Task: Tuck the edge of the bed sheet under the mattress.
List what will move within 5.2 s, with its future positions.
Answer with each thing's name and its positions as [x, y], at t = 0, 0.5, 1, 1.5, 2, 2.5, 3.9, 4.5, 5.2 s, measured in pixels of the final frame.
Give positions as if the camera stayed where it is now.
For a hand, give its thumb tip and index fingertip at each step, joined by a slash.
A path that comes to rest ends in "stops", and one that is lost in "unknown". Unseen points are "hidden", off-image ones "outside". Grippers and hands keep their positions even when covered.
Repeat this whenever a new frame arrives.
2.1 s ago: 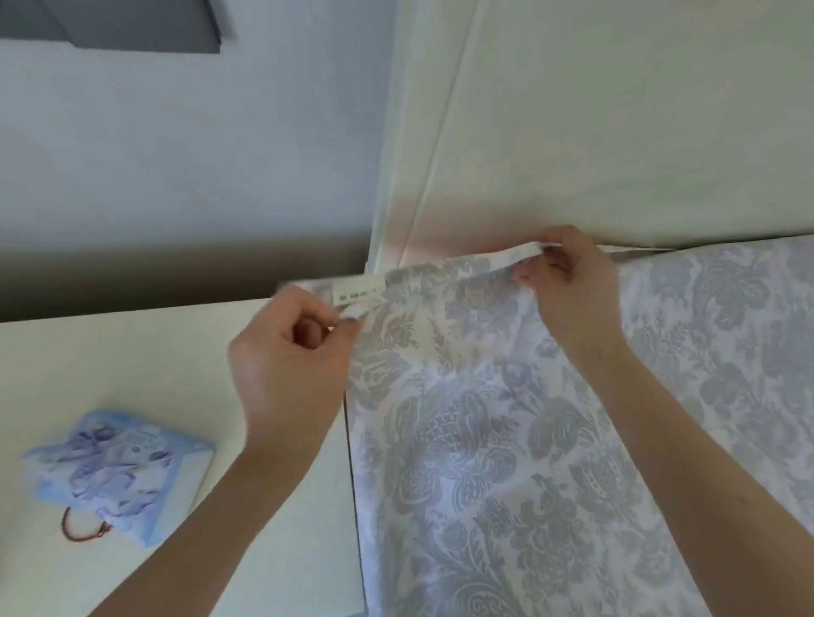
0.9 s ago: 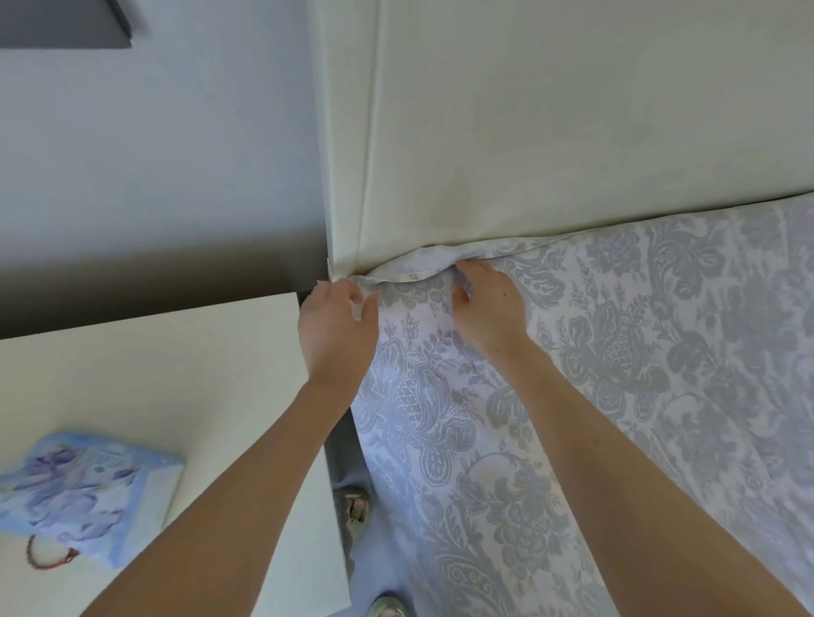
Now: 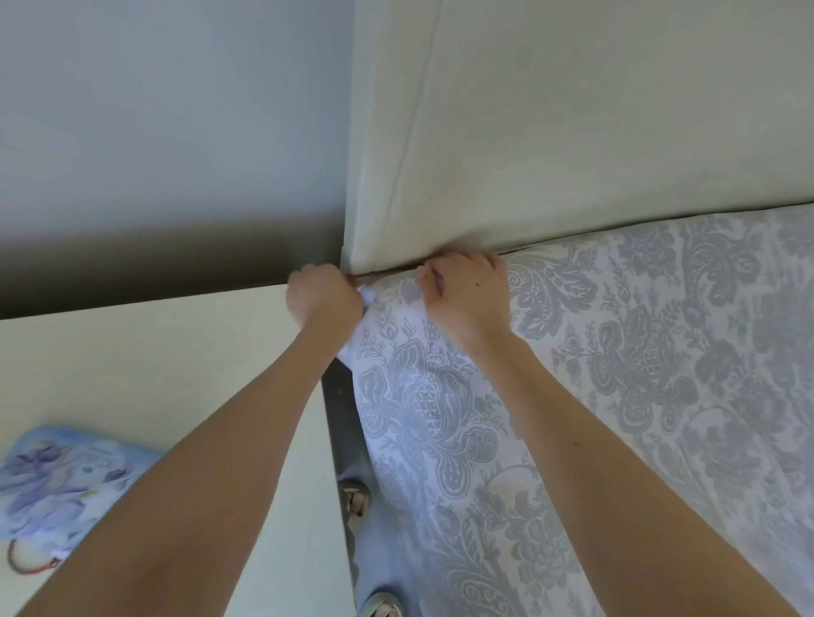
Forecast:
grey floral bed sheet: [604, 407] [603, 416] [619, 450] [610, 476] [607, 379] [597, 371] [780, 443] [745, 439] [733, 441]
mattress: [604, 413] [604, 413] [604, 413] [604, 413] [604, 413] [604, 413] [692, 423] [674, 425] [667, 421]
left hand: [344, 275]/[331, 284] [309, 249]/[307, 258] [336, 283]/[329, 281] [395, 347]/[410, 367] [378, 262]/[406, 287] [381, 252]/[428, 272] [582, 191]/[567, 245] [491, 253]/[521, 280] [522, 218]/[549, 251]
right hand: [430, 259]/[432, 281] [427, 304]/[433, 278] [449, 323]/[442, 284] [466, 279]/[462, 263] [462, 285]/[450, 266] [487, 276]/[465, 260] [532, 235]/[542, 254] [561, 206]/[512, 230] [546, 153]/[511, 227]

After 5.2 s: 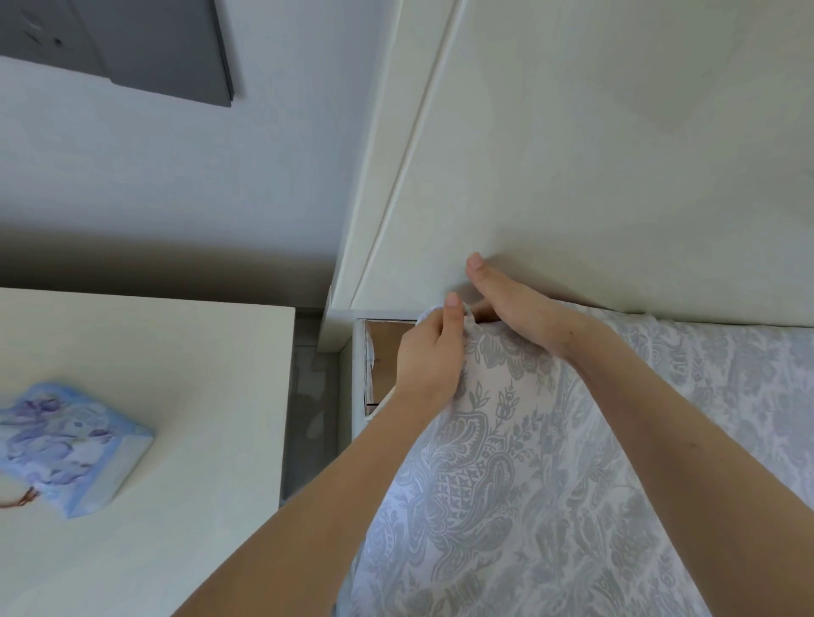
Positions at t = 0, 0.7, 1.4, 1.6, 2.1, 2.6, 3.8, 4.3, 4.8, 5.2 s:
grey floral bed sheet: [566, 471] [540, 464] [499, 427] [486, 418] [472, 412] [467, 413] [465, 484] [451, 483] [457, 500] [460, 535]
mattress: [566, 477] [542, 471] [502, 432] [489, 424] [480, 419] [475, 420] [483, 484] [468, 484] [465, 503] [474, 529]
left hand: [449, 291]/[472, 318] [400, 288]/[439, 330] [355, 316]/[394, 328] [354, 314]/[384, 328] [342, 311]/[369, 341] [363, 311]/[379, 332] [361, 451]/[385, 470] [326, 453]/[357, 469] [353, 465]/[381, 479] [307, 591]/[332, 594]
right hand: [468, 253]/[449, 296] [455, 274]/[460, 304] [438, 313]/[434, 318] [425, 315]/[416, 319] [422, 319]/[416, 321] [416, 319]/[413, 322] [352, 424]/[368, 421] [324, 423]/[355, 418] [325, 448]/[371, 440] [323, 450]/[361, 443]

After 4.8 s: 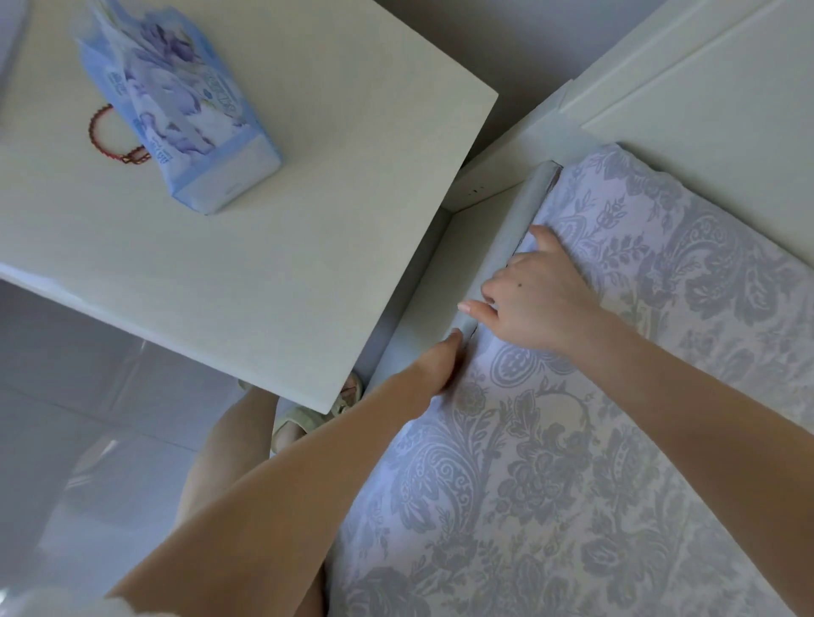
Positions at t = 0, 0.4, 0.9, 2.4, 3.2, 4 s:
grey floral bed sheet: [579, 426] [567, 462] [513, 532] [526, 546] [472, 608] outside
mattress: [579, 433] [567, 469] [510, 541] [517, 563] outside outside
left hand: [460, 326]/[473, 356] [368, 417]/[390, 434] [366, 476]/[379, 503] [387, 455]/[417, 484] [307, 564]/[330, 582] [306, 607]/outside
right hand: [459, 287]/[507, 309] [452, 289]/[486, 307] [368, 423]/[407, 415] [374, 408]/[428, 410] [345, 482]/[382, 471] [309, 558]/[358, 537]

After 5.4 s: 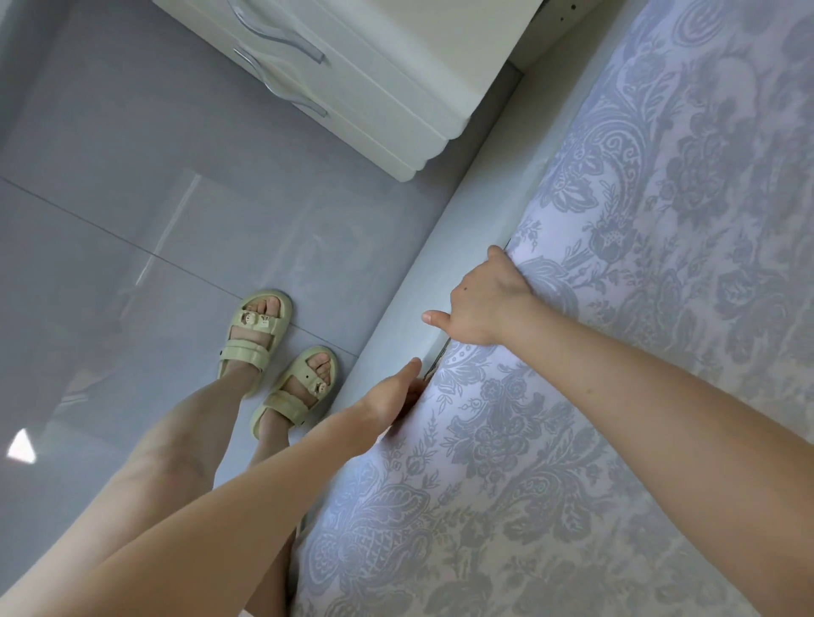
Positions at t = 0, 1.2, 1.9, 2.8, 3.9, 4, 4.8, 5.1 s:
grey floral bed sheet: [591, 426] [481, 552] [463, 586] [434, 607] outside outside outside outside
mattress: [591, 433] [479, 560] [459, 596] outside outside outside outside outside
left hand: [418, 357]/[447, 390] [329, 486]/[341, 508] [354, 518]/[386, 547] [279, 582]/[310, 610] outside outside outside outside
right hand: [423, 309]/[464, 297] [347, 431]/[377, 426] [325, 496]/[371, 471] [280, 492]/[336, 505] outside outside outside outside/[278, 606]

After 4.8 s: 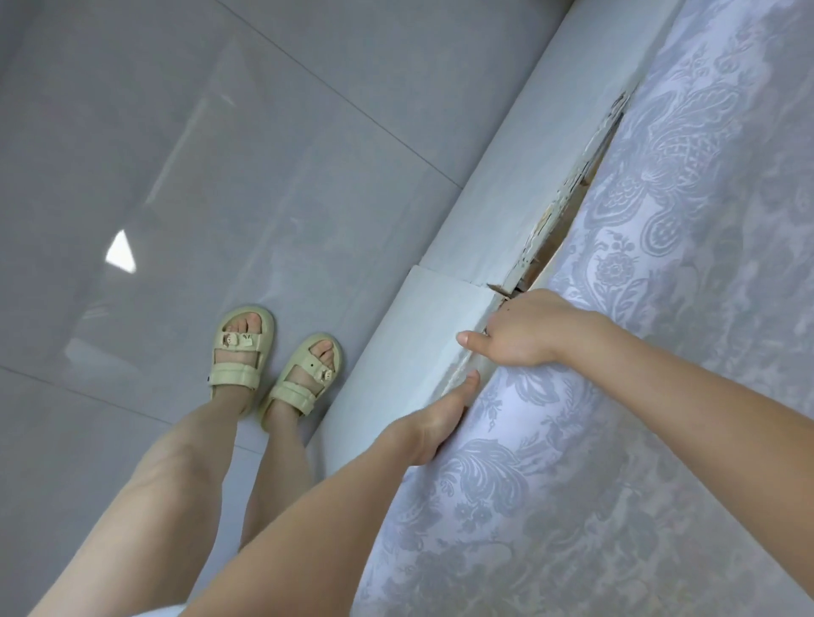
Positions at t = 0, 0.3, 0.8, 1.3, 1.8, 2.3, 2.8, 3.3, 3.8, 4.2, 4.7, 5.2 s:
grey floral bed sheet: [623, 420] [609, 423] [635, 387] [605, 467] [522, 529] [500, 614] [503, 595] [483, 581] outside outside outside outside
mattress: [623, 426] [610, 430] [639, 397] [603, 473] [522, 534] outside [500, 607] [481, 592] outside outside outside outside
left hand: [477, 363]/[509, 403] [399, 380]/[433, 404] [414, 420]/[455, 454] [324, 495]/[327, 520] [314, 533]/[332, 572] [347, 549]/[389, 552] [336, 506]/[375, 529] [343, 551]/[373, 586] outside outside outside outside
right hand: [456, 329]/[497, 337] [445, 331]/[476, 324] [405, 408]/[434, 411] [373, 412]/[420, 443] [340, 500]/[381, 482] [337, 513]/[386, 507] [351, 497]/[395, 481] [344, 485]/[397, 471] outside/[297, 616] outside/[304, 607] outside outside/[294, 613]

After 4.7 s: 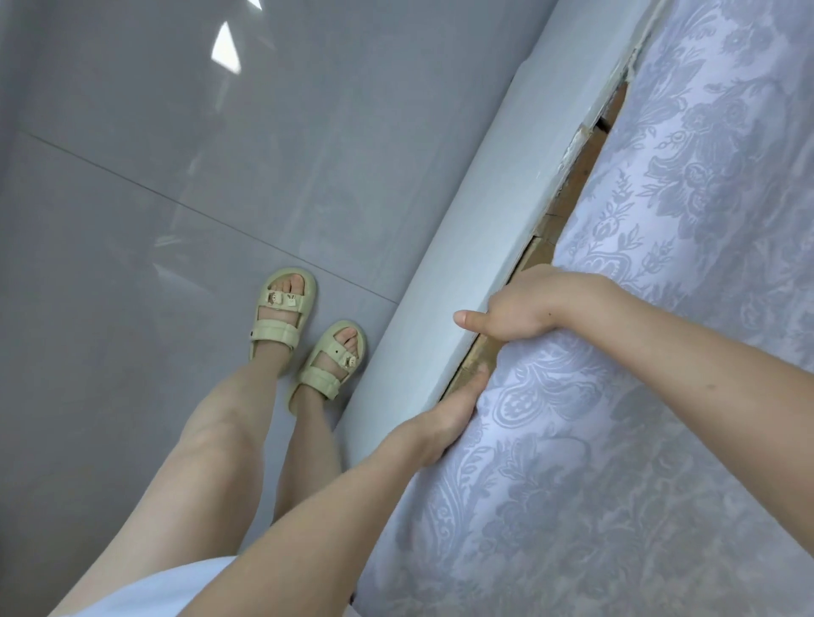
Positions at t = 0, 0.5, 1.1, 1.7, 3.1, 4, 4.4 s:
grey floral bed sheet: [630, 401] [648, 338] [616, 400] [547, 496] [528, 562] outside outside
mattress: [630, 407] [648, 344] [615, 407] [546, 503] [521, 583] outside outside
left hand: [492, 354]/[519, 362] [414, 356]/[444, 390] [368, 413]/[400, 443] [308, 542]/[333, 566] [341, 560]/[375, 587] [342, 564]/[358, 545] outside
right hand: [453, 314]/[494, 319] [442, 322]/[473, 315] [416, 356]/[452, 376] [353, 479]/[389, 465] [335, 583]/[382, 565] outside/[417, 575] outside

